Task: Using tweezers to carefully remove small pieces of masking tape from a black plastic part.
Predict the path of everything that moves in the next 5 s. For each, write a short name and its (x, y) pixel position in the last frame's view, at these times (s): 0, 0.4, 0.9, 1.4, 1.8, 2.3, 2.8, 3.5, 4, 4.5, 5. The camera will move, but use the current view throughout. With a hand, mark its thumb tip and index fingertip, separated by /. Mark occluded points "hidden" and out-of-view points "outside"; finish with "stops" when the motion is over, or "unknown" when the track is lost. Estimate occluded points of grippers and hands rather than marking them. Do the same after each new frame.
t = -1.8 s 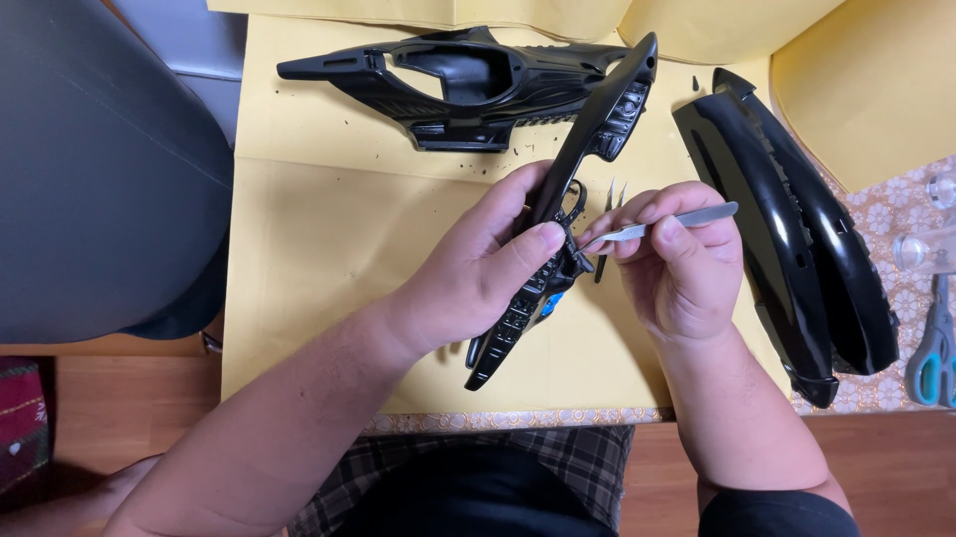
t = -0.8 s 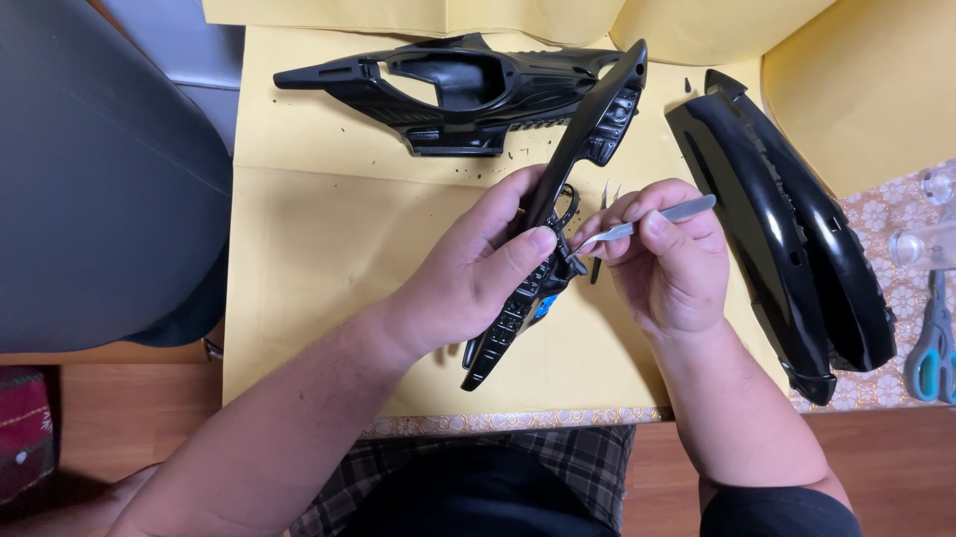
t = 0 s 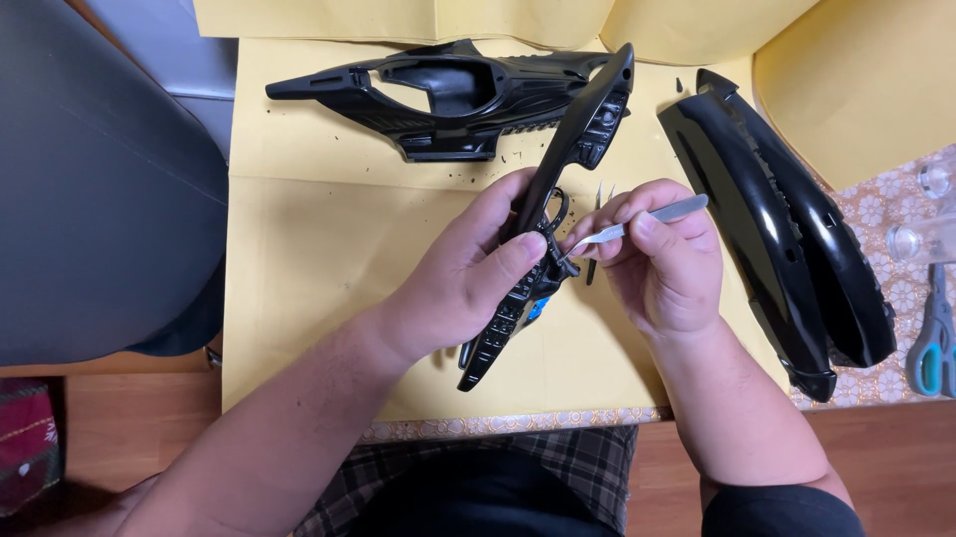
black plastic part with blue patch: (538, 227) (538, 226) (534, 225) (518, 211) (516, 205) (508, 199) (512, 205) (528, 217) stops
silver tweezers: (639, 222) (640, 222) (642, 221) (609, 269) (652, 229) (646, 200) stops
small thin metal pick with black end: hidden hidden hidden hidden (565, 271) (565, 271) (549, 271) (567, 261) (566, 268) (576, 254) (577, 262)
left hand: (542, 236)/(565, 186) (540, 240)/(560, 187) (540, 237)/(557, 186) (510, 204)/(532, 167) (511, 203)/(531, 163) (501, 210)/(523, 147) (504, 231)/(535, 159) (528, 223)/(552, 173) (531, 223)/(549, 174) (533, 227)/(550, 176) (530, 231)/(556, 183)
right hand: (634, 221)/(624, 221) (632, 223)/(621, 225) (632, 220)/(622, 226) (553, 275)/(543, 251) (623, 261)/(600, 209) (619, 216)/(643, 175) (547, 269)/(553, 259) (581, 253)/(568, 249) (563, 257)/(565, 257) (571, 248)/(573, 253) (564, 262)/(568, 266)

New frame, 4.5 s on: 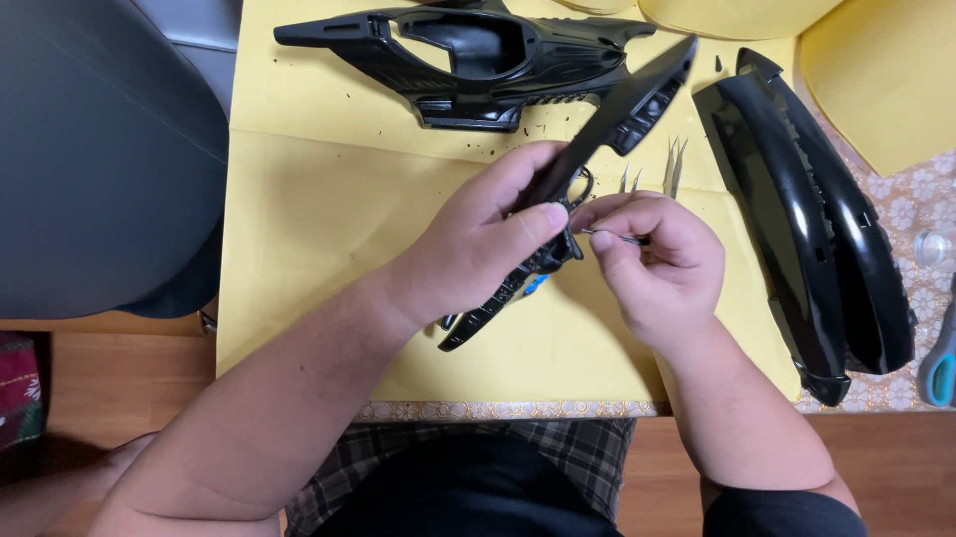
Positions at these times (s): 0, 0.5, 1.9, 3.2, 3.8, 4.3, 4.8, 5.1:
small thin metal pick with black end: (615, 236) (620, 244) (637, 240) (638, 247) (642, 238) (625, 243) (625, 237) (625, 234)
left hand: (561, 205)/(581, 151) (560, 209)/(590, 159) (564, 219)/(591, 169) (564, 220)/(583, 184) (574, 224)/(591, 178) stops
right hand: (596, 231)/(598, 237) (589, 245)/(593, 250) (583, 247)/(586, 254) (579, 249)/(582, 263) (590, 239)/(593, 247) (586, 242)/(590, 256) (590, 234)/(594, 244) (591, 233)/(594, 238)

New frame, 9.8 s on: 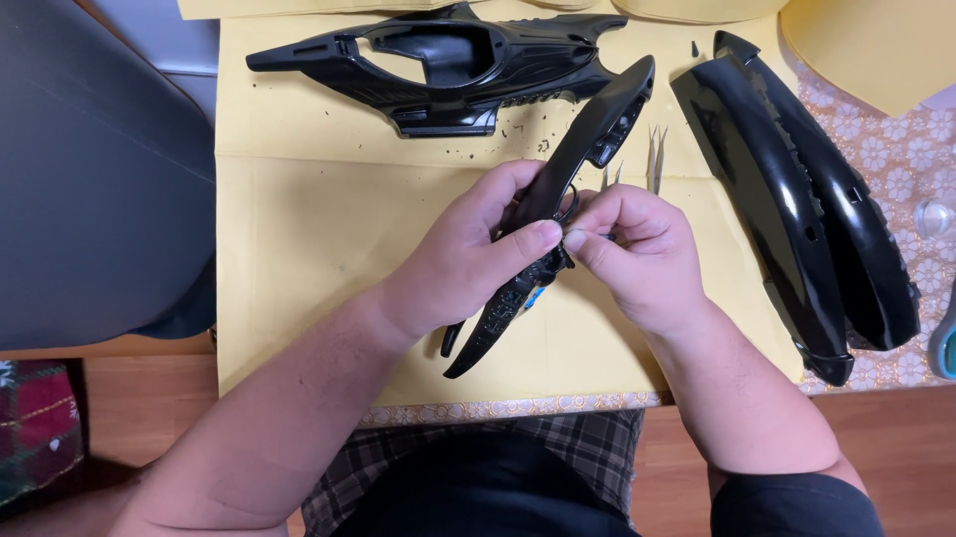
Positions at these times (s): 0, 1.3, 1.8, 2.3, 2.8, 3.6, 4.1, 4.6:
black plastic part with blue patch: (548, 216) (546, 216) (548, 219) (520, 188) (542, 203) stops
small thin metal pick with black end: (590, 234) (593, 232) (591, 236) (668, 184) (634, 214) (589, 195) stops
left hand: (555, 229)/(566, 185) (552, 227)/(564, 187) (558, 232)/(565, 189) (522, 219)/(525, 147) (545, 251)/(539, 180) (549, 239)/(551, 182) stops
right hand: (569, 235)/(582, 246) (568, 237)/(584, 247) (567, 238)/(578, 247) (668, 190)/(677, 177) (626, 216)/(609, 207) (587, 199)/(575, 183) stops

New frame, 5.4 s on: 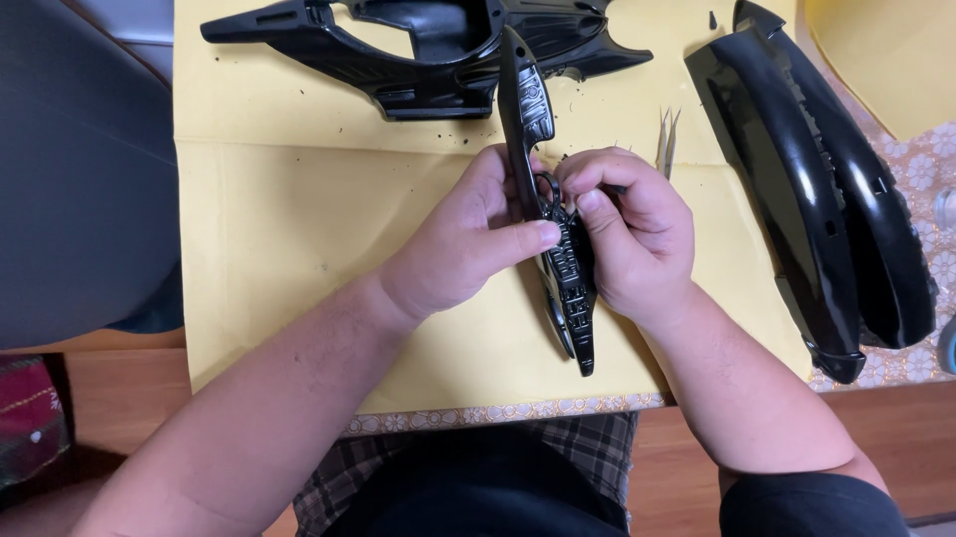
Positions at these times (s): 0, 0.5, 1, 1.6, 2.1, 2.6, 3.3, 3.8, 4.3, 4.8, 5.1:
black plastic part with blue patch: (547, 206) (547, 208) (547, 207) (546, 208) (546, 211) (546, 211) (545, 212) (546, 214) (533, 203) (507, 224) (504, 227)
small thin metal pick with black end: (593, 191) (593, 192) (594, 191) (592, 195) (590, 196) (594, 190) (594, 194) (597, 193) (660, 172) (561, 208) (554, 212)
left hand: (555, 234)/(547, 176) (552, 235)/(545, 175) (553, 236)/(547, 176) (551, 235)/(545, 172) (556, 234)/(544, 165) (556, 234)/(546, 166) (555, 235)/(544, 167) (558, 240)/(548, 167) (538, 226)/(549, 134) (519, 214)/(569, 156) (509, 225)/(559, 179)
right hand: (585, 189)/(573, 191) (587, 191)/(573, 188) (586, 189)/(572, 190) (581, 190)/(566, 193) (576, 188)/(564, 195) (581, 184)/(571, 190) (578, 187)/(567, 193) (581, 190)/(572, 195) (639, 172)/(657, 158) (527, 238)/(531, 233) (576, 226)/(580, 219)

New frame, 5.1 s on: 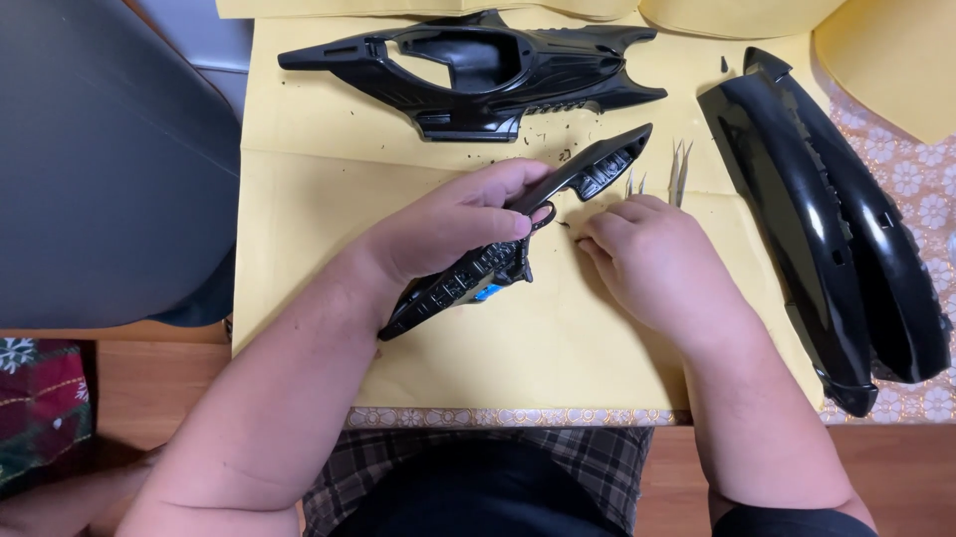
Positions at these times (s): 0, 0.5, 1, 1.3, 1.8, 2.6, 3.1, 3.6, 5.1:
small thin metal pick with black end: (568, 227) (537, 244) hidden hidden hidden hidden hidden hidden hidden
right hand: (588, 241)/(592, 234) (537, 248)/(541, 249) (546, 242)/(547, 246) (543, 242)/(542, 251) (537, 248)/(540, 256) (541, 248)/(542, 252) (542, 249)/(539, 263) (544, 247)/(541, 263) (563, 295)/(559, 297)

